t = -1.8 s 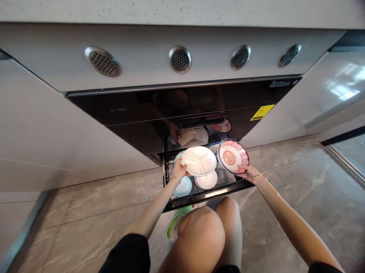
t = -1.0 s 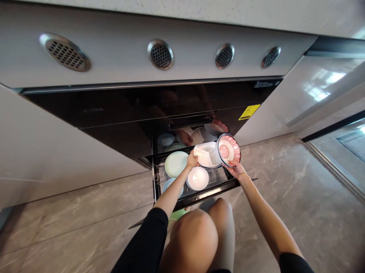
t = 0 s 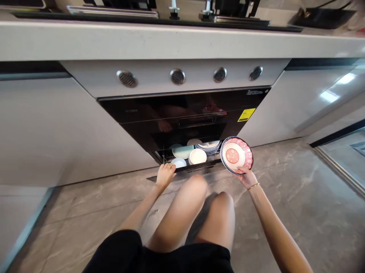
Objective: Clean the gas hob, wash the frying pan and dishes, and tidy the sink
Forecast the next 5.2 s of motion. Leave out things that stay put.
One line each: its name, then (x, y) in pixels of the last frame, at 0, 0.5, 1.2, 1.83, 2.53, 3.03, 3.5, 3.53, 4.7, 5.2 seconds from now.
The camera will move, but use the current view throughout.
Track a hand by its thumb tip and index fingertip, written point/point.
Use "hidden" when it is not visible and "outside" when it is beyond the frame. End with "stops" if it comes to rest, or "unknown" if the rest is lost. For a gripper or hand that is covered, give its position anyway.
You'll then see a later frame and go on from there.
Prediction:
pink patterned plate: (236, 155) (227, 152) (267, 120) (221, 131) (213, 133) (211, 133) (210, 134) (210, 133) (212, 132) (193, 129)
blue patterned dish: (236, 158) (223, 159) (270, 130) (216, 137) hidden hidden hidden hidden hidden (208, 134)
black lower dish drawer: (194, 168) (181, 156) hidden hidden hidden hidden hidden hidden hidden hidden
black upper dish drawer: (196, 121) (196, 121) (195, 148) (185, 196) stops
left hand: (175, 174)/(176, 171) (187, 144)/(186, 142) (195, 141)/(196, 144) (192, 129)/(188, 139) (199, 140)/(197, 133) (199, 134)/(198, 134) (199, 132)/(197, 125) (199, 132)/(197, 124) (201, 137)/(197, 133) (180, 130)/(180, 132)
right hand: (237, 168)/(235, 165) (231, 165)/(227, 163) (278, 140)/(292, 141) (231, 138)/(228, 135) (223, 138)/(227, 135) (224, 140)/(227, 140) (217, 144)/(224, 136) (217, 144)/(224, 136) (228, 133)/(226, 130) (206, 129)/(206, 128)

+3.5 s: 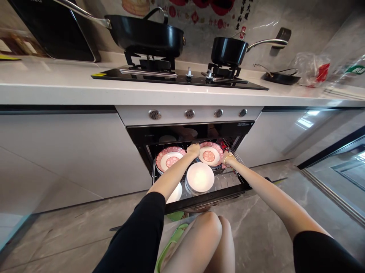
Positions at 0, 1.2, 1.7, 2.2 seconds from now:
pink patterned plate: (210, 155) (212, 153) (196, 151) (172, 158)
left hand: (200, 153)/(198, 147) (202, 158)/(198, 155) (185, 151)/(184, 153) (161, 158)/(160, 165)
right hand: (216, 164)/(222, 157) (225, 154)/(224, 152) (207, 151)/(207, 150) (183, 159)/(185, 160)

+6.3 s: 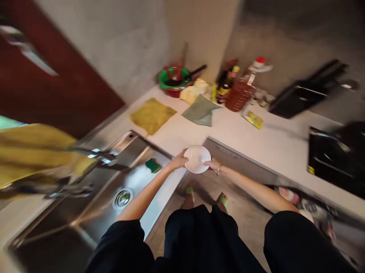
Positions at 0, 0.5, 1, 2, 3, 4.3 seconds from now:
white bowl: (197, 159) (310, 219) (309, 223) (316, 222) (288, 206) (336, 236)
white bowl: hidden hidden hidden hidden (305, 220) (319, 222)
left hand: (188, 161)/(191, 150) (301, 213)/(296, 204) (303, 217)/(299, 212) (309, 215)/(306, 214) (284, 201)/(282, 202) (320, 219)/(317, 214)
right hand: (203, 164)/(201, 155) (319, 228)/(313, 218) (317, 228)/(314, 223) (326, 230)/(323, 225) (319, 228)/(320, 227) (351, 247)/(345, 236)

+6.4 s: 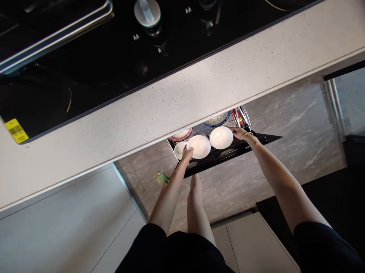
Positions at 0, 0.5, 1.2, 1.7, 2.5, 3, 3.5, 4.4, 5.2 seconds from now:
black upper dish drawer: (222, 155) (222, 155) (217, 141) hidden hidden hidden hidden hidden hidden
white bowl: (221, 137) (222, 137) (215, 126) hidden hidden hidden hidden hidden hidden
white bowl: (198, 146) (198, 147) (191, 134) hidden hidden hidden hidden hidden hidden
left hand: (193, 149)/(190, 144) (193, 151)/(188, 148) (185, 159)/(185, 148) (164, 179)/(166, 170) outside outside outside outside outside
right hand: (229, 132)/(225, 128) (228, 135)/(229, 129) (226, 143)/(220, 149) (218, 116)/(207, 121) outside outside outside outside outside

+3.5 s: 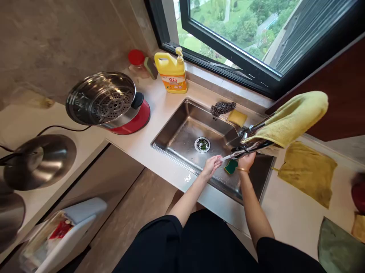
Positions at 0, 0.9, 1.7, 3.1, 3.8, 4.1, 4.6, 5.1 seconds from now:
metal sink strainer: (202, 144) (202, 144) (202, 144) (204, 157) (203, 150) (208, 152) (207, 152) (136, 169)
left hand: (219, 156)/(221, 157) (172, 148)/(173, 148) (171, 148)/(172, 149) (194, 149)/(192, 145) (196, 151)/(197, 152) (200, 154)/(202, 155) (197, 154)/(198, 157) (116, 184)/(122, 181)
right hand: (246, 150)/(247, 146) (198, 154)/(196, 149) (206, 152)/(208, 149) (203, 156)/(201, 156) (223, 154)/(218, 152) unknown

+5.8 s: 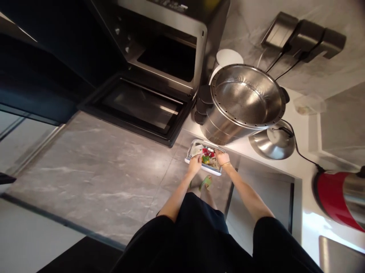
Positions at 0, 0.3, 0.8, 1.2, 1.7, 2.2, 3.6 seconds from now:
metal sink strainer: (209, 155) (209, 153) (205, 153) (197, 145) (204, 151) (206, 145) outside
left hand: (201, 156)/(203, 155) (204, 143)/(206, 148) (197, 150)/(198, 156) (192, 156)/(195, 161) (195, 156)/(196, 162) (196, 157)/(197, 162) outside
right hand: (216, 153)/(215, 150) (214, 153)/(214, 154) (211, 153)/(213, 158) (202, 145)/(205, 149) (208, 151)/(210, 154) (207, 148)/(210, 151) outside

